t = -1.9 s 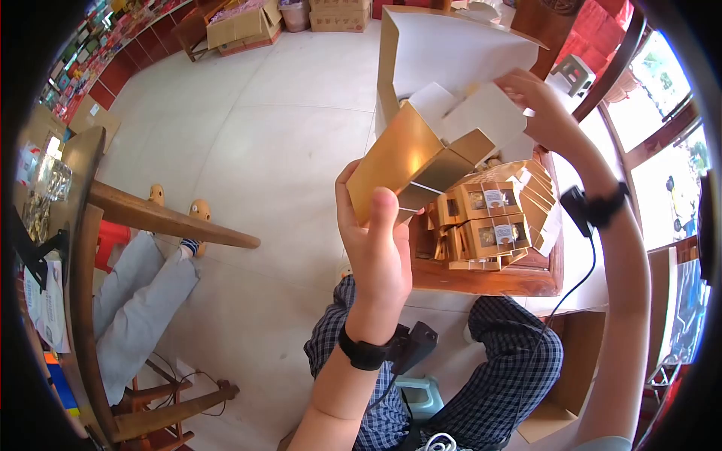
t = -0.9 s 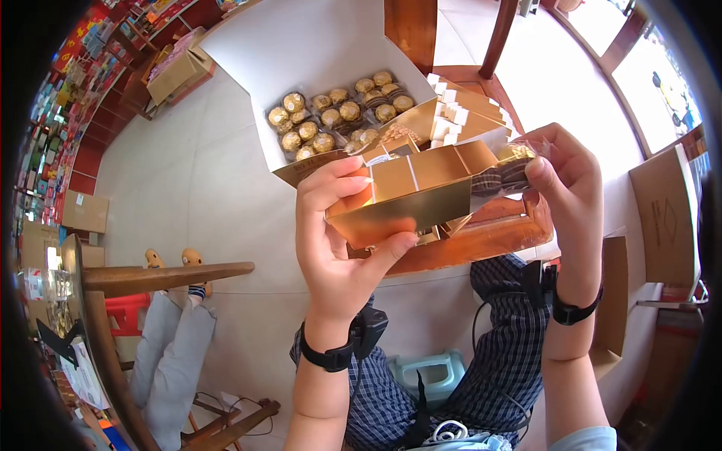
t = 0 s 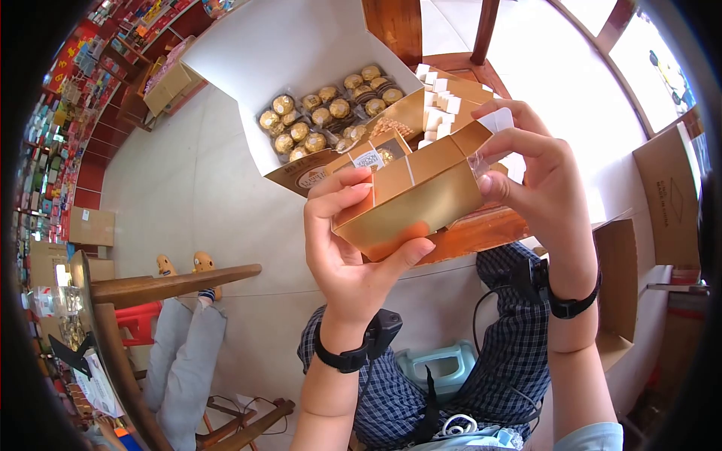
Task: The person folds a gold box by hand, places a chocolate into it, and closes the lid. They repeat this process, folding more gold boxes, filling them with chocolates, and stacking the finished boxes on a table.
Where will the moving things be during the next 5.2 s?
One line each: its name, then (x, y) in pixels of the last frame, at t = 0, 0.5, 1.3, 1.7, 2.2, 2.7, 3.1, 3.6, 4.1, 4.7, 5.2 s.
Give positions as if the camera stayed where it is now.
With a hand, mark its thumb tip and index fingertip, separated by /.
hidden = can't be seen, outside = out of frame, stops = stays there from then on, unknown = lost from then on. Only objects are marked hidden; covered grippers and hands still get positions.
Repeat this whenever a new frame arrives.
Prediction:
gold window box: (411, 197) (410, 202) (413, 199) (420, 186) (414, 243) (428, 235) (427, 249) stops
left hand: (443, 250)/(358, 185) (440, 250)/(369, 196) (443, 241)/(375, 194) (414, 251)/(340, 198) (383, 227)/(365, 161) (401, 221)/(395, 169) (405, 233)/(394, 180) (398, 231)/(386, 181) (393, 227)/(389, 190) stops
right hand: (468, 191)/(475, 165) (458, 185)/(461, 164) (482, 139)/(479, 113) (450, 168)/(457, 96) (434, 229)/(414, 157) (448, 195)/(425, 171) (451, 202)/(422, 182) (453, 201)/(430, 178) (448, 202)/(433, 175) stops

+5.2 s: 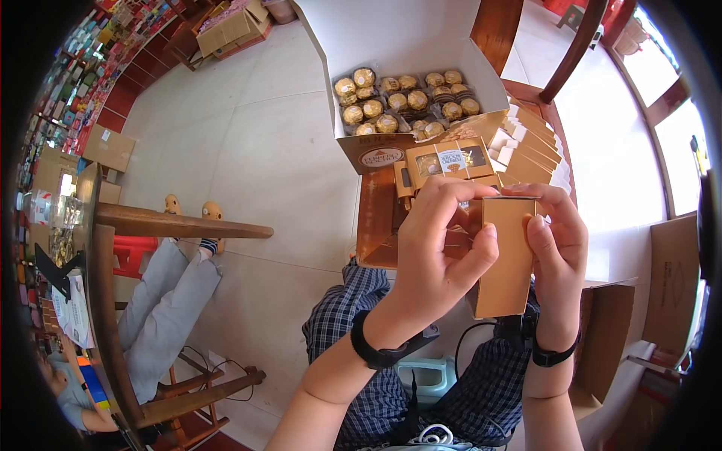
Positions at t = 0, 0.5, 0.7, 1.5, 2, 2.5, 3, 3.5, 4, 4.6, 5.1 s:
gold window box: (504, 255) (508, 255) (528, 262) (538, 264) (542, 269) (541, 267) (549, 272) (584, 300) (572, 200) (524, 199) (523, 198)
left hand: (485, 225)/(487, 194) (491, 226)/(492, 193) (507, 237)/(505, 208) (507, 242)/(510, 209) (519, 254)/(520, 196) (516, 251)/(520, 210) (513, 255)/(515, 225) (555, 333)/(590, 334) (565, 311)/(600, 309) (569, 318)/(589, 310) (561, 311)/(579, 303)
right hand: (529, 217)/(519, 192) (538, 216)/(522, 199) (559, 204)/(531, 212) (524, 224)/(524, 215) (533, 210)/(534, 218) (537, 218)/(541, 229) (559, 229)/(540, 234) (601, 312)/(551, 245) (571, 216)/(571, 184) (519, 212)/(517, 193) (531, 201)/(548, 170)

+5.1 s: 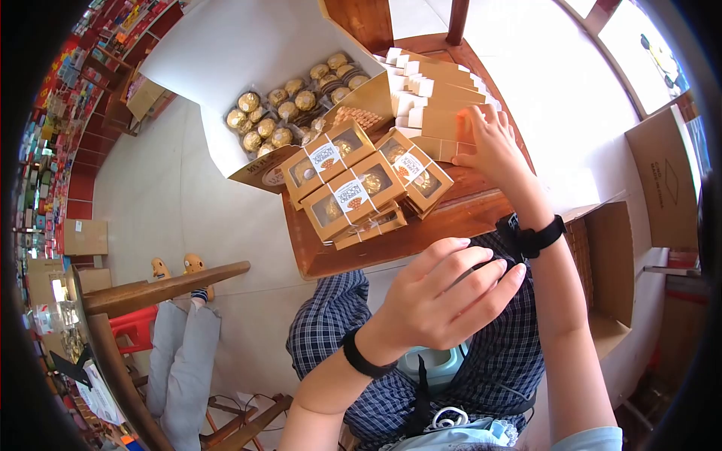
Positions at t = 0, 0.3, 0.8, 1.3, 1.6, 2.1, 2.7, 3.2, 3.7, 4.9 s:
gold window box: (448, 133) (448, 131) (448, 127) (342, 213) (350, 234) (384, 246) (422, 260) (414, 286) (434, 229) (407, 253)
left hand: (502, 282)/(518, 271) (496, 278)/(510, 269) (481, 273)/(497, 267) (368, 252)/(380, 168) (394, 246)/(412, 187) (426, 251)/(439, 209) (458, 271)/(456, 234) (358, 325)/(459, 275) (432, 246)/(442, 237) (388, 223)/(381, 180)
right hand: (459, 155)/(467, 115) (463, 156)/(474, 111) (470, 125)/(473, 109) (399, 247)/(406, 215) (409, 242)/(413, 163) (427, 252)/(406, 165) (452, 259)/(420, 157) (453, 325)/(407, 250) (430, 220)/(433, 152) (428, 221)/(413, 166)

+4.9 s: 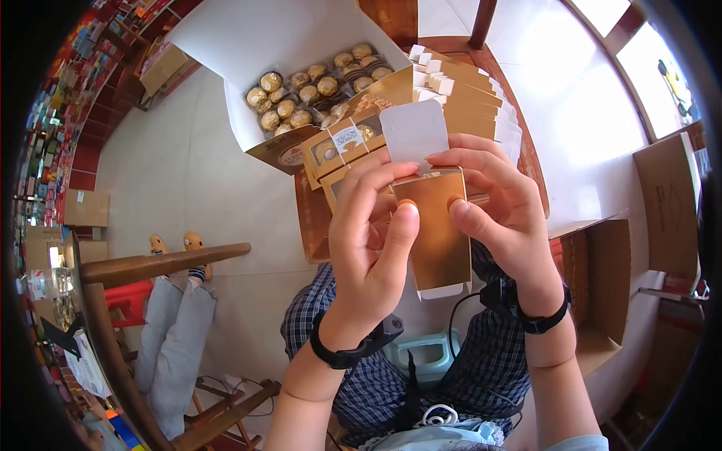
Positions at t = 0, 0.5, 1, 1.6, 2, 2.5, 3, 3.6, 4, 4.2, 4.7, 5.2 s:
gold window box: (435, 228) (437, 233) (451, 236) (450, 239) (457, 243) (463, 245) (462, 250) (459, 249) (417, 213) (426, 212) (197, 175) (168, 185)
left hand: (412, 203)/(407, 163) (413, 204)/(401, 166) (438, 212)/(423, 181) (435, 212)/(419, 184) (453, 222)/(439, 187) (463, 234)/(447, 169) (467, 238)/(455, 180) (457, 225)/(443, 187) (408, 208)/(359, 155) (411, 226)/(331, 137) (170, 218)/(183, 176) (162, 220)/(163, 194)
right hand: (449, 205)/(439, 153) (452, 207)/(446, 164) (463, 195)/(458, 173) (462, 195)/(460, 179) (461, 197)/(461, 183) (471, 186)/(467, 180) (478, 194)/(484, 195) (488, 214)/(474, 194) (479, 244)/(456, 153) (497, 210)/(479, 130) (332, 80)/(328, 54) (259, 89)/(278, 79)

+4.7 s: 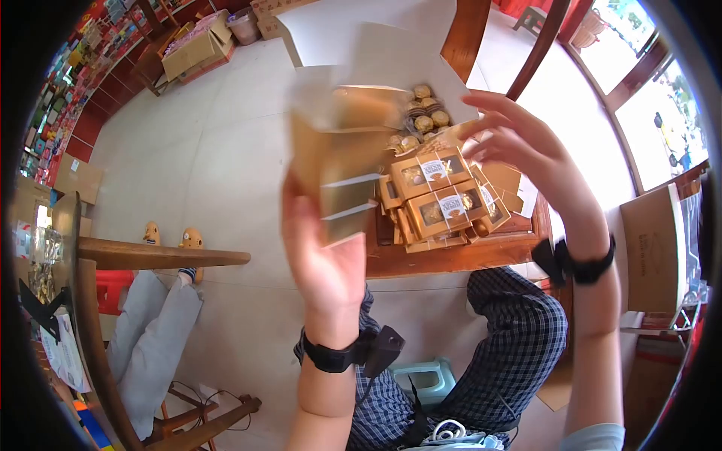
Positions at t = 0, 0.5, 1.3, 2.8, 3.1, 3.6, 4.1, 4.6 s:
gold window box: (338, 163) (248, 166) (306, 163) (506, 261) (495, 251) (497, 249) (501, 245) (553, 223)
pack of gold-wrapped chocolates: hidden hidden (380, 66) hidden (508, 252) (496, 254) (508, 247) (564, 194)
left hand: (290, 200)/(313, 159) (227, 204)/(233, 175) (238, 203)/(281, 166) (504, 302)/(487, 234) (495, 250)/(470, 216) (496, 250)/(475, 224) (450, 243)/(483, 237) (515, 254)/(502, 243)
right hand: (493, 131)/(466, 103) (331, 100)/(345, 95) (397, 74)/(404, 57) (547, 268)/(545, 234) (534, 237)/(529, 230) (521, 240)/(531, 221) (556, 212)/(547, 182) (574, 230)/(576, 158)

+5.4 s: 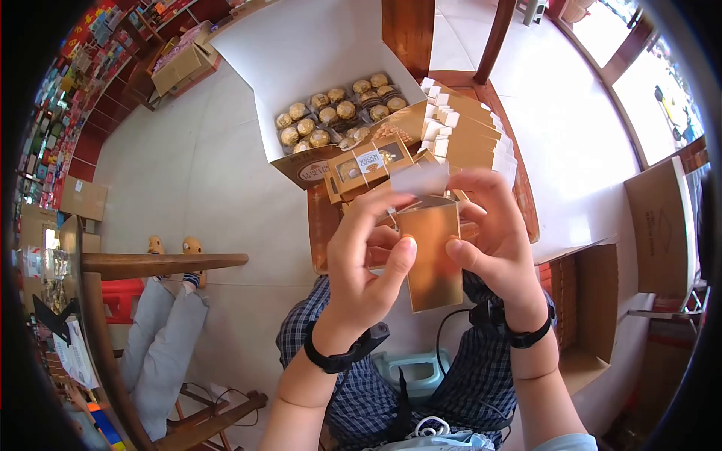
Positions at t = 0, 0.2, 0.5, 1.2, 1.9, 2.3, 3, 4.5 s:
gold window box: (430, 254) (428, 255) (424, 255) (435, 269) (434, 274) (432, 270) (460, 274) (442, 172)
pack of gold-wrapped chocolates: hidden hidden hidden hidden hidden hidden (458, 272) (442, 171)
left hand: (412, 241)/(410, 202) (403, 233)/(396, 195) (401, 233)/(398, 203) (425, 258)/(422, 217) (430, 267)/(438, 214) (427, 261)/(432, 220) (455, 321)/(520, 349) (470, 261)/(436, 225)
right hand: (451, 243)/(451, 171) (447, 242)/(445, 177) (441, 244)/(434, 196) (442, 227)/(442, 217) (446, 227)/(447, 227) (451, 231)/(441, 222) (520, 267)/(451, 224) (458, 156)/(452, 155)

